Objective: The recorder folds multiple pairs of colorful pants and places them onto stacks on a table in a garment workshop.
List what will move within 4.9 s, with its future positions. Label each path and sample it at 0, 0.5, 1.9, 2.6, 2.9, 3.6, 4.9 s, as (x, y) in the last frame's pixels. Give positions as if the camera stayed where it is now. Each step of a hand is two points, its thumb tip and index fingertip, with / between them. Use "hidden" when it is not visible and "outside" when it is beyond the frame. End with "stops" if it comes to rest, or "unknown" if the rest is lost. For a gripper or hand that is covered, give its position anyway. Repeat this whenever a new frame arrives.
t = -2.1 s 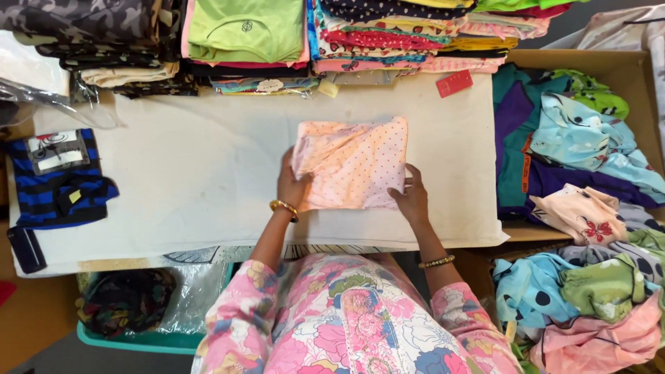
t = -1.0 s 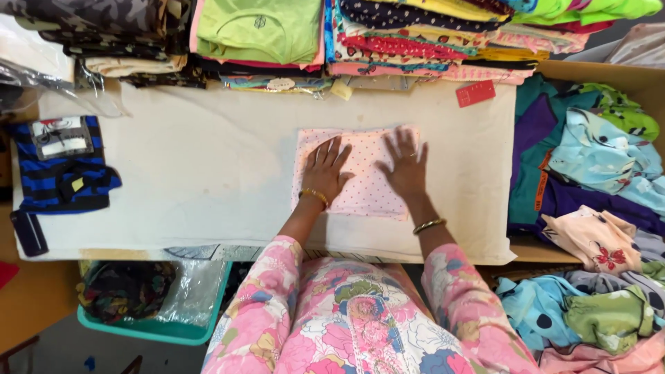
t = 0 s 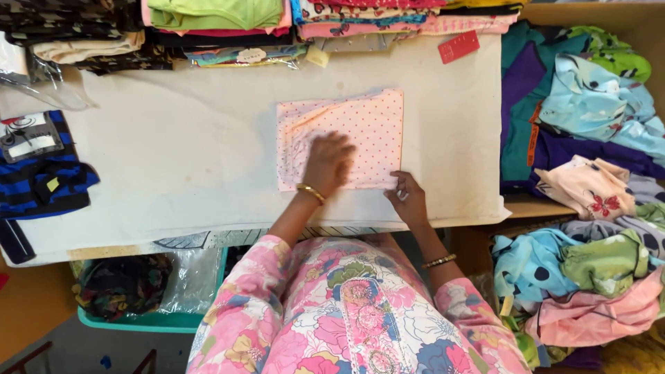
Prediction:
left hand: (348, 161)/(353, 145) (386, 170)/(398, 151) (330, 146)/(330, 126) (317, 128)/(312, 101) (314, 128)/(309, 100) (310, 118)/(296, 83) (302, 174)/(293, 171)
right hand: (388, 191)/(393, 173) (393, 186)/(397, 185) (360, 153)/(375, 124) (346, 154)/(351, 124) (380, 163)/(395, 135) (378, 156)/(404, 124) (365, 126)/(376, 105)

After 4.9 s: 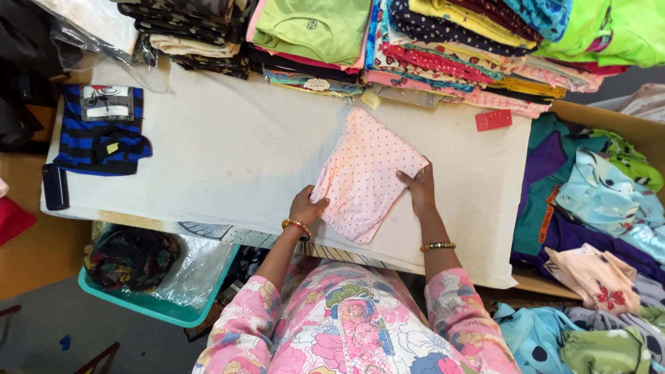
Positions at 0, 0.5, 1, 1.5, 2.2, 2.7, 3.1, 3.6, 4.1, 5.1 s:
pale pink polka-dot pants: (367, 175) (366, 174) (361, 171) (360, 179) (455, 112) outside outside outside outside outside
left hand: (328, 201)/(320, 197) (331, 201)/(326, 190) (324, 199)/(311, 200) (323, 199)/(317, 191) (404, 56)/outside outside outside outside outside (450, 4)/outside
right hand: (398, 173)/(412, 158) (398, 169)/(406, 160) (398, 144)/(416, 123) (400, 182)/(410, 170) (456, 212)/(469, 177) (566, 20)/(527, 28) (522, 58)/(513, 76) outside outside (637, 30)/outside

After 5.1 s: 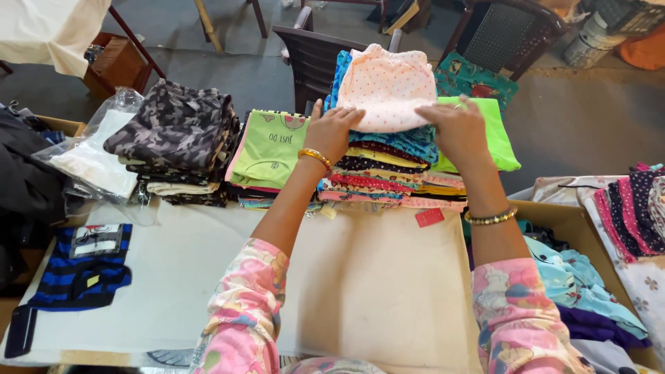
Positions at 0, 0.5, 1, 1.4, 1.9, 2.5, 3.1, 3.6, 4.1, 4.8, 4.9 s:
pale pink polka-dot pants: (388, 89) (381, 133) stops
peach floral pants: outside outside outside outside outside outside (53, 298) (336, 256) (337, 259) (307, 267) (306, 270)
left hand: (343, 128)/(362, 111) (312, 198)/(325, 167) (242, 324)/(239, 295) (179, 360)/(167, 343) outside outside (206, 299)/(206, 286) (308, 326)/(311, 306) (286, 273)/(291, 263) (233, 280)/(226, 264) (252, 277)/(242, 260)
right hand: (437, 126)/(417, 112) (437, 185)/(441, 154) (344, 299)/(341, 271) (318, 312)/(308, 288) (297, 315)/(293, 275) (292, 321)/(285, 277) (278, 311)/(277, 270) (384, 287)/(388, 280) (391, 296)/(405, 281) (371, 284)/(378, 268) (369, 270)/(382, 251)

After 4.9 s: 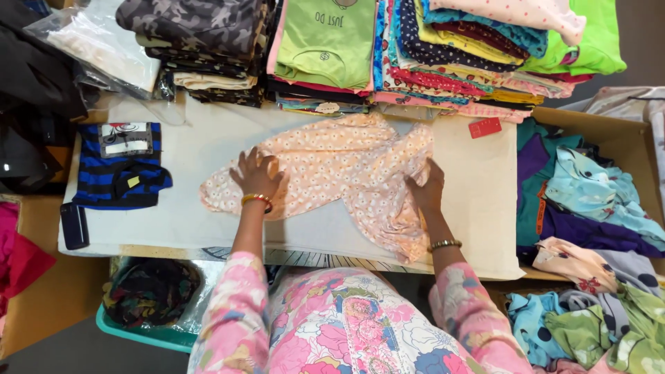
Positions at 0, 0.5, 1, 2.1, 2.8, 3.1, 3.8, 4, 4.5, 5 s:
peach floral pants: (338, 171) (331, 188) (338, 192) (371, 164) (335, 186) (306, 186) (272, 195) (264, 201) (214, 236) (51, 262)
left hand: (280, 174)/(269, 156) (239, 201)/(241, 192) (340, 158)/(324, 135) (359, 94)/(371, 71) (265, 185)/(271, 171) (281, 183)/(255, 166) (327, 215)/(309, 170) (333, 223)/(293, 178) (266, 242)/(273, 222) (161, 270)/(167, 250)
right hand: (407, 177)/(425, 158) (399, 231)/(392, 220) (370, 199)/(371, 182) (473, 146)/(478, 143) (335, 246)/(333, 237) (328, 243)/(324, 233) (332, 211)/(325, 188) (325, 210)/(322, 192) (306, 233)/(293, 217) (316, 154)/(319, 150)

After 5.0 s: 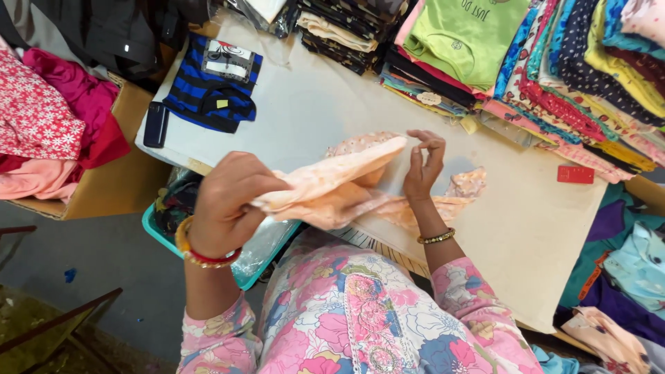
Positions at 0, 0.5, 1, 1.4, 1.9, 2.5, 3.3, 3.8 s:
peach floral pants: (343, 185) (322, 212) (292, 181) (326, 118) (313, 133) (309, 139) (323, 144) (381, 117)
left hand: (272, 204)/(288, 189) (274, 236)/(286, 221) (169, 180)/(167, 158) (215, 53)/(200, 57) (159, 84)/(154, 80) (154, 113)/(142, 103) (145, 92)/(139, 89) (199, 20)/(183, 10)
right hand: (415, 147)/(421, 144) (339, 175)/(329, 139) (405, 168)/(402, 160) (517, 180)/(514, 173) (465, 178)/(463, 173) (500, 142)/(507, 137) (477, 184)/(475, 174) (600, 201)/(597, 203)

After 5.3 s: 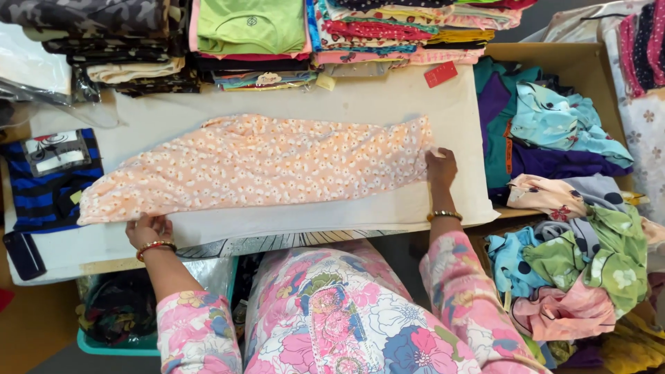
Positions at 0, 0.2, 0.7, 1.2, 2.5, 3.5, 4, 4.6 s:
peach floral pants: (265, 164) (266, 165) (274, 164) (325, 158) (322, 159) (316, 155) (286, 172) (288, 175)
left hand: (145, 214)/(131, 215) (155, 215)/(140, 216) (170, 215)/(149, 219) (172, 211)/(162, 211) (147, 167)/(129, 163) (154, 177)/(154, 176) (95, 207)/(111, 207) (97, 204)/(111, 195)
right hand: (428, 153)/(438, 151) (422, 143)/(427, 144) (425, 169)/(443, 162) (507, 132)/(508, 132) (487, 134)/(492, 133) (501, 131)/(497, 139) (462, 166)/(469, 166) (456, 182)/(456, 186)

